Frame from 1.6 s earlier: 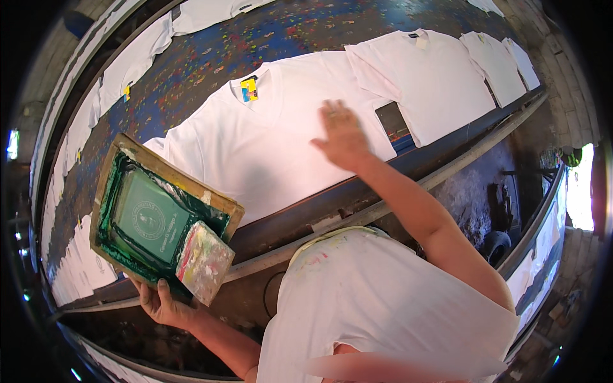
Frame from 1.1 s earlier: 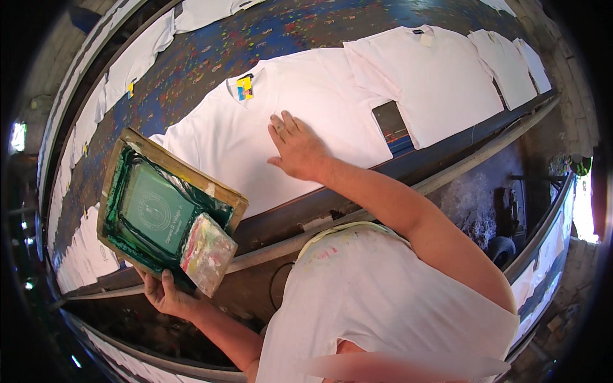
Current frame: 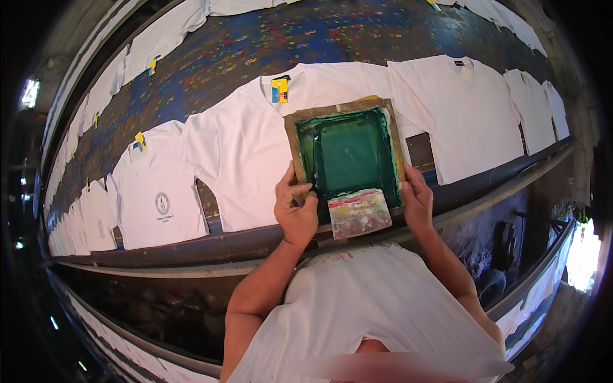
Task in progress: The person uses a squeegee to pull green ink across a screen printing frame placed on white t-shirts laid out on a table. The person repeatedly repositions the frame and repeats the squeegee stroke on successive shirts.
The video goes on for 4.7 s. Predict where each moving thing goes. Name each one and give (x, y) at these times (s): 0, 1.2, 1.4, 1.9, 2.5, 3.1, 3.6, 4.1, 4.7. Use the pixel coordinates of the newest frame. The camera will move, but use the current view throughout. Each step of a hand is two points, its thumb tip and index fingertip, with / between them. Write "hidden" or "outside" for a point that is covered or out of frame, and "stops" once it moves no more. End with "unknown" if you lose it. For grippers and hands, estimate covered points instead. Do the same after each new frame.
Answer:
paint-stained squeegee: (359, 214) (350, 200) (350, 199) (345, 147) (342, 168) (339, 126) (348, 188) (336, 145) (349, 207)
left hand: (312, 195)/(309, 187) (303, 188)/(303, 189) (304, 188)/(304, 189) (304, 187)/(296, 164) (291, 191)/(298, 169) (292, 183)/(296, 164) (289, 180)/(292, 163) (294, 181)/(295, 162) (300, 185)/(298, 163)
right hand: (404, 184)/(403, 163) (368, 217)/(355, 204) (367, 209)/(352, 197) (366, 146)/(351, 139) (365, 177)/(344, 166) (359, 136)/(341, 129) (369, 184)/(354, 180) (361, 148)/(339, 140) (364, 220)/(350, 208)

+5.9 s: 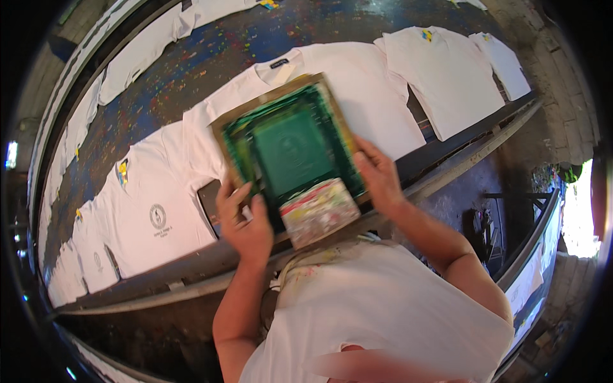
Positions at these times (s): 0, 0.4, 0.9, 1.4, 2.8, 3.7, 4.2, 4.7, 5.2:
wooden screen printing frame with green mesh: (290, 155) (366, 144) (347, 129) (347, 130) (350, 128) (342, 130) (336, 131) (344, 131) (348, 134)
paint-stained squeegee: (319, 213) (388, 193) (371, 175) (372, 177) (369, 158) (347, 124) (352, 140) (366, 157) (341, 98)
left hand: (255, 199)/(247, 185) (335, 178)/(332, 162) (318, 162)/(314, 149) (317, 163)/(312, 151) (295, 130)/(305, 86) (288, 135)/(298, 92) (280, 133)/(294, 90) (289, 137)/(298, 92) (295, 140)/(273, 112)
right hand: (356, 156)/(349, 138) (423, 147)/(415, 135) (399, 138)/(395, 118) (404, 141)/(397, 120) (394, 165)/(378, 154) (369, 128)/(350, 122) (374, 132)/(356, 128) (385, 157)/(367, 155) (365, 96)/(345, 92)

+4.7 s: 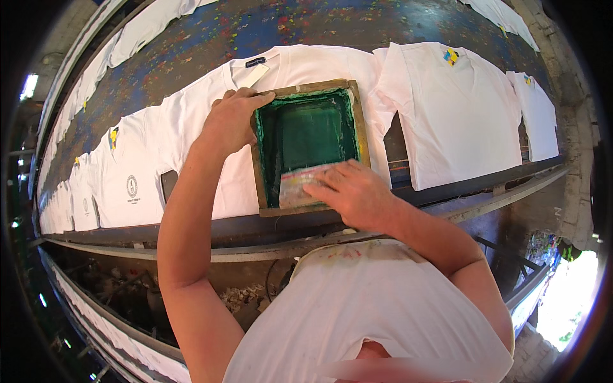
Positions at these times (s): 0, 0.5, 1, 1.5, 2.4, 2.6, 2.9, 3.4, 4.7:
wooden screen printing frame with green mesh: (308, 146) (310, 151) (308, 147) (307, 145) (460, 140) (492, 149) (493, 143) (480, 133) (484, 130)
paint-stained squeegee: (309, 186) (303, 114) (309, 193) (313, 201) (461, 196) (496, 191) (498, 183) (490, 174) (490, 172)
left hand: (248, 141)/(268, 96) (250, 147)/(240, 112) (252, 149)/(242, 126) (260, 173)/(259, 148) (422, 169)/(428, 147) (473, 168)/(480, 153) (473, 161)/(481, 148) (465, 153)/(471, 143) (456, 151)/(460, 139)
right hand: (333, 191)/(311, 184) (332, 117)/(309, 108) (330, 209)/(311, 195) (364, 181)/(370, 149) (489, 164)/(487, 145) (518, 166)/(515, 154) (516, 163)/(515, 148) (503, 158)/(504, 141) (507, 155)/(509, 138)

